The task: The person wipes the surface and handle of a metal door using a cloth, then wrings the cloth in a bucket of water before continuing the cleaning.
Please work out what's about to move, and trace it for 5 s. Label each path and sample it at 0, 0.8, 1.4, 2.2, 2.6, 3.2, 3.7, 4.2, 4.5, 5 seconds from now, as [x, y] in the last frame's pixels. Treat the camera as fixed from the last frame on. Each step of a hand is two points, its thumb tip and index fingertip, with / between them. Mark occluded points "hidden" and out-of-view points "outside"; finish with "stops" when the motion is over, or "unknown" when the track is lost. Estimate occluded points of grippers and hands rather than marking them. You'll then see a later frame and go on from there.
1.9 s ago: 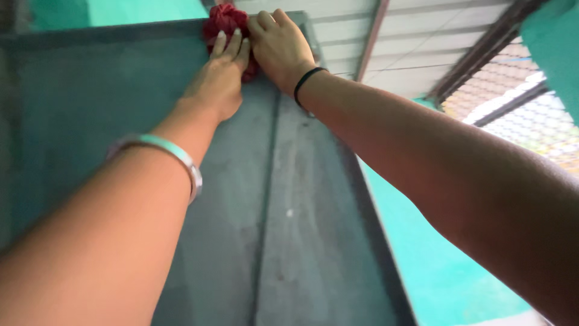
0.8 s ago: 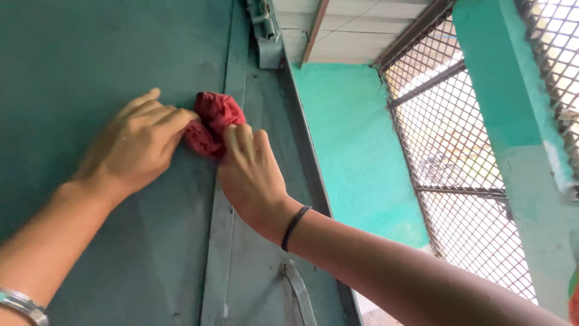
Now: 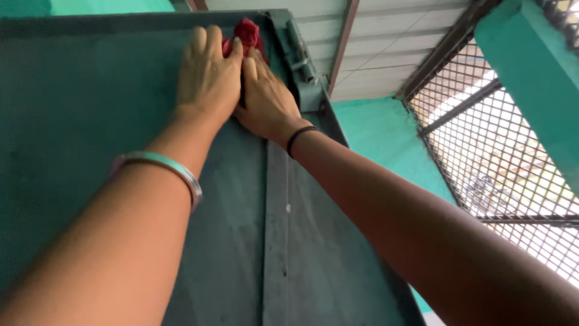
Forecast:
red cloth: [244, 41] [53, 67] [17, 210] [250, 134] [194, 240] outside outside [206, 197] [265, 325] outside
left hand: [236, 60]/[239, 39] [7, 113]/[3, 70] [25, 254]/outside [245, 183]/[252, 155] [147, 277]/[159, 269] outside outside [226, 225]/[224, 216] outside outside
right hand: [228, 99]/[242, 60] [65, 109]/[56, 70] [87, 236]/[34, 224] [264, 191]/[253, 158] outside/[180, 291] outside outside [264, 216]/[249, 188] outside outside

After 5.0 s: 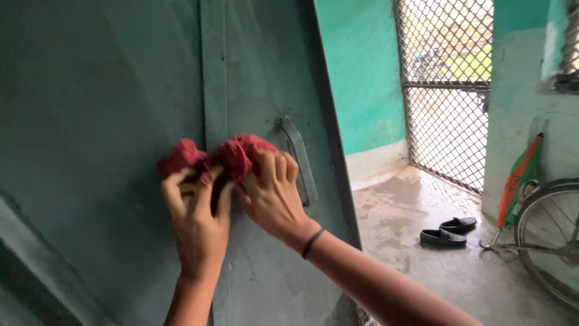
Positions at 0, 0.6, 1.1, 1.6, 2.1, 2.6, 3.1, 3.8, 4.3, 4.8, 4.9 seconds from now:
red cloth: [222, 158] [207, 84] outside outside outside outside outside [304, 79] [306, 104] [252, 64] [258, 75]
left hand: [231, 188]/[218, 167] [235, 102]/[221, 77] outside outside outside outside outside [312, 89]/[308, 56] [305, 109]/[312, 93] unknown
right hand: [238, 188]/[244, 169] [237, 125]/[237, 97] [226, 10]/outside outside outside outside outside [314, 131]/[318, 117] [314, 153]/[316, 137] [257, 79]/[260, 50] [265, 96]/[261, 68]

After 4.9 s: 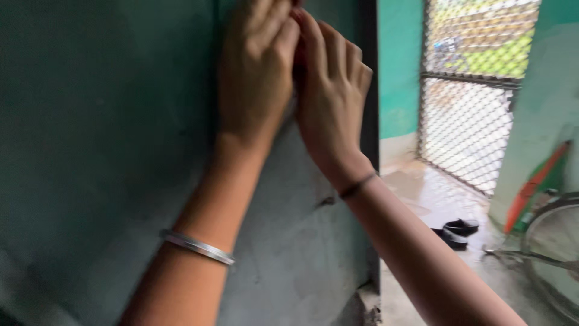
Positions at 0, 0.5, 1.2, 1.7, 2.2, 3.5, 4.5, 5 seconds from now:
red cloth: [298, 32] [290, 100] [298, 191] [301, 209] [314, 208] [370, 213] [377, 165] [407, 122]
left hand: [292, 32]/[294, 16] [285, 127]/[285, 106] [300, 219]/[305, 195] [295, 238]/[299, 205] [312, 229]/[302, 203] [373, 228]/[373, 211] [404, 181]/[398, 166] [370, 41]/[371, 18]
right hand: [302, 63]/[306, 21] [301, 147]/[295, 107] [309, 231]/[316, 193] [314, 242]/[312, 211] [332, 235]/[328, 201] [388, 223]/[378, 204] [384, 224]/[385, 184] [398, 121]/[414, 74]

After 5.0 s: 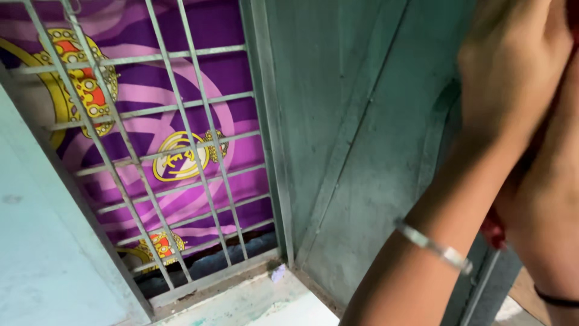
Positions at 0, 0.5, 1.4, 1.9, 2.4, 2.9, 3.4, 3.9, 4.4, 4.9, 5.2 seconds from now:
red cloth: [529, 154] [482, 160] [565, 98] [558, 44] [471, 214] [441, 276] [432, 319] [380, 245] [353, 187] [328, 165] [316, 162]
left hand: [554, 15]/outside [486, 181]/[490, 147] outside [536, 93]/[576, 44] [486, 247]/[484, 222] [451, 314]/[444, 280] [414, 306]/[411, 290] [363, 238]/[367, 211] [341, 186]/[353, 158] [353, 166]/[353, 145] [335, 157]/[327, 140]
right hand: [492, 139]/[562, 82] [467, 235]/[483, 225] [556, 53]/outside [506, 149]/outside [470, 265]/[484, 255] outside/[460, 306] outside/[449, 321] [394, 251]/[393, 228] [356, 185]/[355, 163] [352, 174]/[346, 161] [342, 184]/[329, 156]

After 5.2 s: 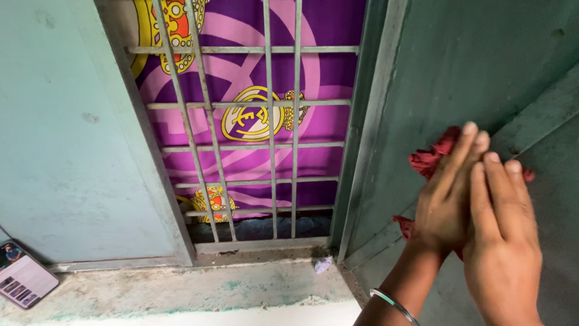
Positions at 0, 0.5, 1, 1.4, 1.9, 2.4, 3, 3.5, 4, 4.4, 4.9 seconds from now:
red cloth: [448, 172] [415, 230] [407, 209] [418, 150] [380, 197] [442, 98] [381, 136] [405, 44] [358, 181] [356, 204] [418, 189]
left hand: [488, 175]/[483, 144] [423, 229]/[389, 209] [403, 208]/[395, 204] [411, 169]/[410, 150] [378, 218]/[372, 202] [433, 119]/[447, 95] [368, 152]/[370, 136] [383, 74]/[387, 53] [350, 200]/[355, 189] [351, 221]/[353, 213] [410, 212]/[410, 199]
right hand: [486, 219]/[480, 170] [431, 264]/[410, 220] [432, 245]/[407, 207] [421, 180]/[414, 143] [380, 227]/[373, 197] [453, 131]/[457, 81] [387, 170]/[374, 135] [413, 78]/[395, 42] [369, 212]/[359, 184] [364, 231]/[355, 207] [446, 246]/[418, 201]

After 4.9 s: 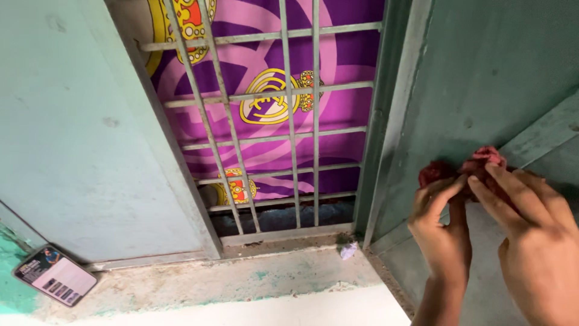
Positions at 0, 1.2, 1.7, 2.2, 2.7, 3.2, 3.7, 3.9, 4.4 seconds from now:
red cloth: [466, 172] [375, 234] [404, 295] [383, 270] [369, 247] [385, 273] [370, 235] [367, 241] [373, 262]
left hand: [456, 196]/[456, 182] [373, 245]/[373, 242] [404, 298]/[406, 292] [369, 261]/[363, 250] [358, 243]/[358, 240] [378, 270]/[381, 263] [369, 236]/[366, 221] [365, 246]/[366, 233] [364, 258]/[364, 242]
right hand: [502, 231]/[469, 185] [380, 257]/[373, 235] [425, 325]/[414, 297] [399, 295]/[396, 277] [374, 266]/[368, 243] [393, 300]/[396, 286] [371, 260]/[371, 249] [373, 267]/[373, 257] [385, 280]/[387, 277]

